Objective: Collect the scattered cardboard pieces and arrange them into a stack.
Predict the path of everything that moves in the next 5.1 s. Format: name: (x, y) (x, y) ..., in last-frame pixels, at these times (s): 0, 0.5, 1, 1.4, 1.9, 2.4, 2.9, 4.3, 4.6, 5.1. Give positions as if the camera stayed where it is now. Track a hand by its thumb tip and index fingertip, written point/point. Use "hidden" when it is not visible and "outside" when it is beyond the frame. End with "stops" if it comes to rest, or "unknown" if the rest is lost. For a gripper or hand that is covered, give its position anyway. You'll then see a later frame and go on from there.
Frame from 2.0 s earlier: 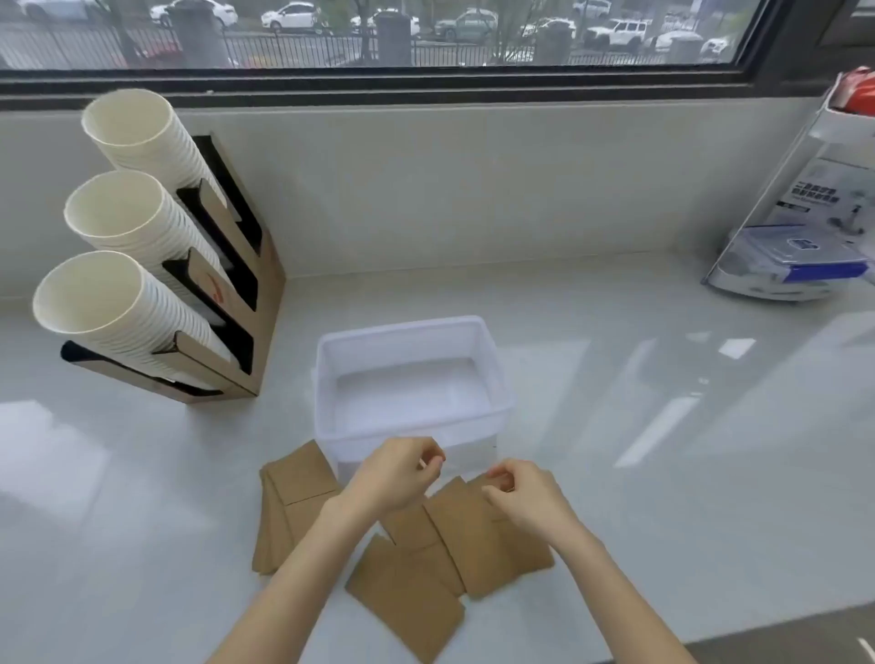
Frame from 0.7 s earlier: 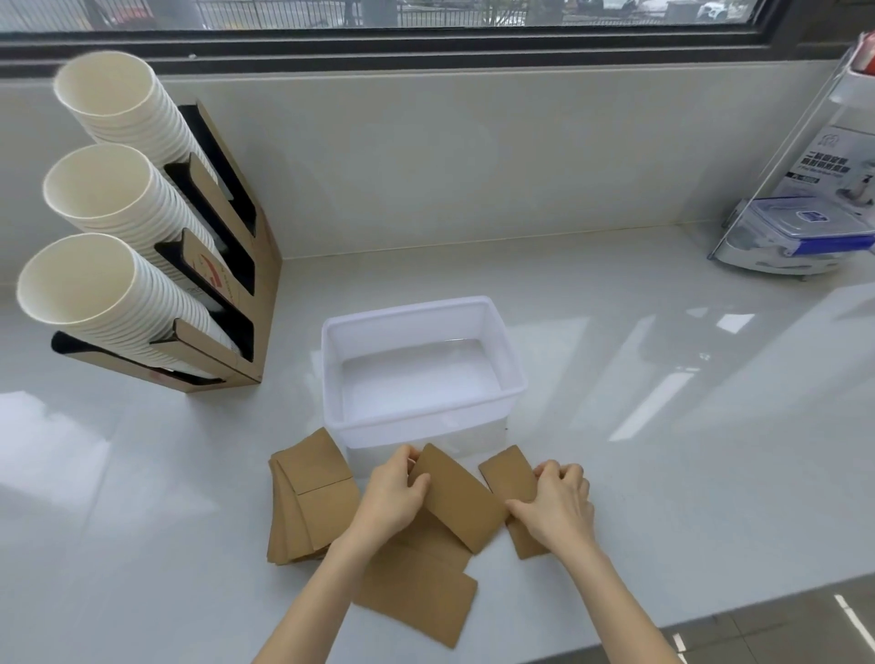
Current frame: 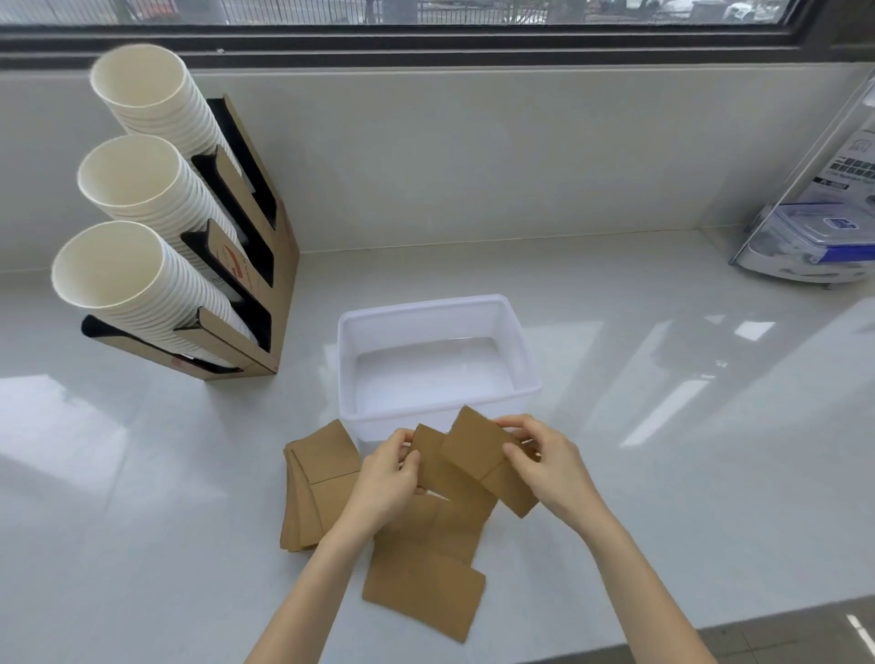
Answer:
brown cardboard sleeve: (492, 460) (442, 468) (382, 454) (379, 455) (366, 453) hidden hidden hidden hidden hidden
brown cardboard sleeve: (433, 524) (433, 524) (433, 524) (423, 522) (499, 463) (417, 452) (405, 460) hidden hidden hidden
brown cardboard sleeve: (424, 587) (424, 587) (424, 587) (424, 587) (424, 587) (424, 587) (424, 587) (431, 462) (410, 458) (410, 446)
left hand: (413, 445)/(430, 441) (415, 452)/(416, 442) (344, 445)/(346, 429) (340, 448)/(342, 432) (326, 447)/(331, 432) (354, 445)/(375, 440) (372, 452)/(362, 440) (343, 449)/(337, 439) (368, 440)/(366, 443) (374, 437)/(364, 432)
right hand: (507, 441)/(486, 424) (447, 449)/(435, 426) (443, 507)/(456, 475) (441, 529)/(458, 501) (526, 433)/(518, 427) (459, 427)/(466, 418) (441, 436)/(459, 422) (449, 442)/(435, 437) (428, 434)/(413, 424) (459, 424)/(459, 396)

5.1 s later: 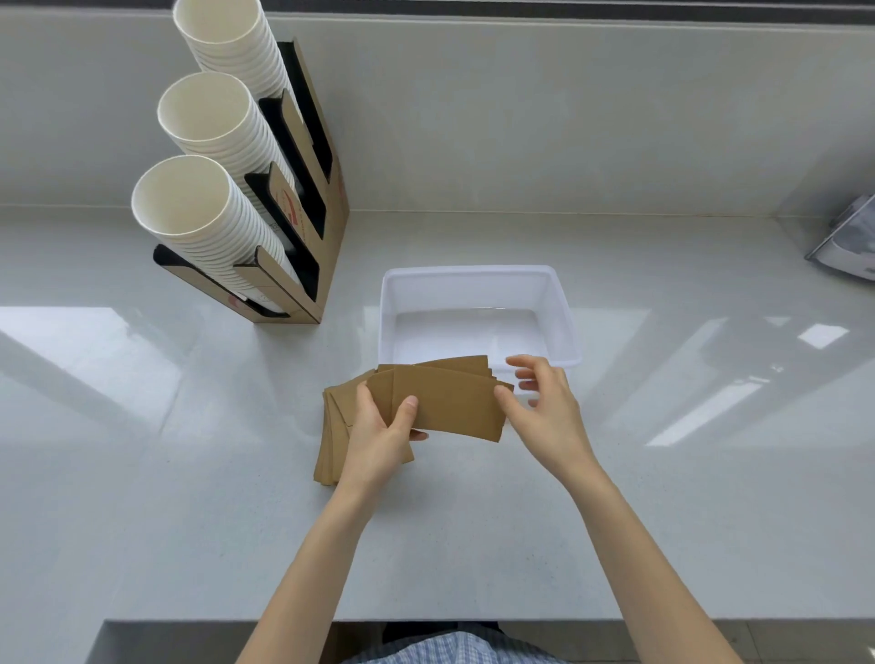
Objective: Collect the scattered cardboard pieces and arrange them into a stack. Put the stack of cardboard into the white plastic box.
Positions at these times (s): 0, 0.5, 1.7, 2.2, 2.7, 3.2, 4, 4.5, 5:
brown cardboard sleeve: (444, 403) (506, 416) hidden hidden hidden hidden hidden hidden hidden
left hand: (412, 387)/(403, 382) (469, 410)/(474, 403) (492, 449)/(469, 408) (484, 441)/(492, 433) (444, 402)/(450, 391) (345, 377)/(346, 361) (348, 386)/(332, 357) (350, 410)/(338, 403) (359, 415)/(336, 406)
right hand: (495, 386)/(499, 359) (534, 414)/(541, 381) (564, 450)/(549, 417) (569, 451)/(551, 428) (525, 423)/(510, 405) (409, 422)/(405, 421) (372, 420)/(386, 397) (348, 409)/(377, 387) (346, 423)/(363, 386)

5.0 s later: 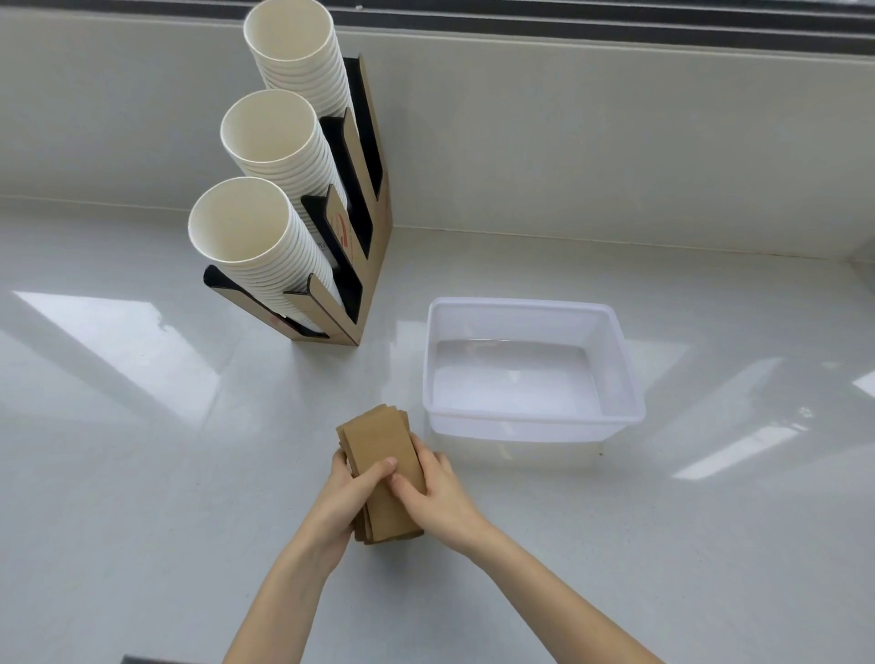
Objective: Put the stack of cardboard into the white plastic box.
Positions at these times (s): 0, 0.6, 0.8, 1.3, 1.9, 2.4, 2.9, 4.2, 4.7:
stack of brown cardboard sleeves: (381, 474) (381, 461) (385, 444) (464, 470) (516, 498) (515, 490) (519, 499) (532, 490) (567, 402)
left hand: (399, 458)/(373, 441) (395, 452)/(394, 433) (396, 440)/(394, 416) (442, 487)/(424, 424) (496, 542)/(481, 443) (529, 527)/(501, 427) (502, 534)/(482, 441) (521, 531)/(508, 443) (569, 434)/(541, 372)
right hand: (386, 467)/(403, 424) (395, 466)/(427, 414) (403, 492)/(427, 433) (490, 509)/(525, 427) (541, 538)/(572, 448) (525, 535)/(579, 440) (540, 535)/(570, 451) (554, 514)/(574, 415) (591, 396)/(591, 356)

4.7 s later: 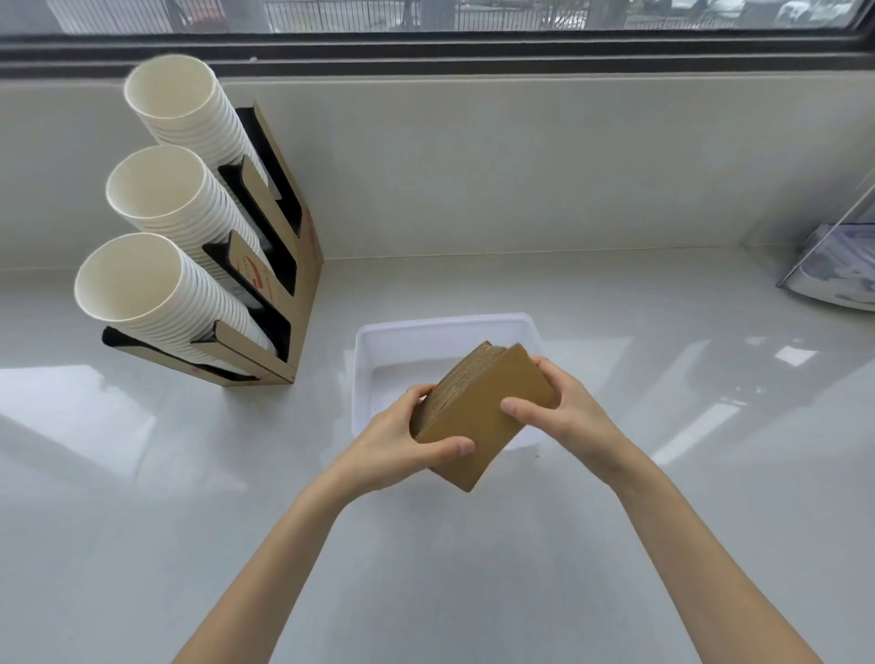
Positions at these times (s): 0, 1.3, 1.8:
stack of brown cardboard sleeves: (481, 413) (497, 375) (492, 380)
left hand: (475, 445)/(454, 388) (508, 380)/(482, 395) (504, 381)/(477, 400)
right hand: (497, 405)/(496, 367) (496, 347)/(490, 341) (490, 353)/(486, 346)

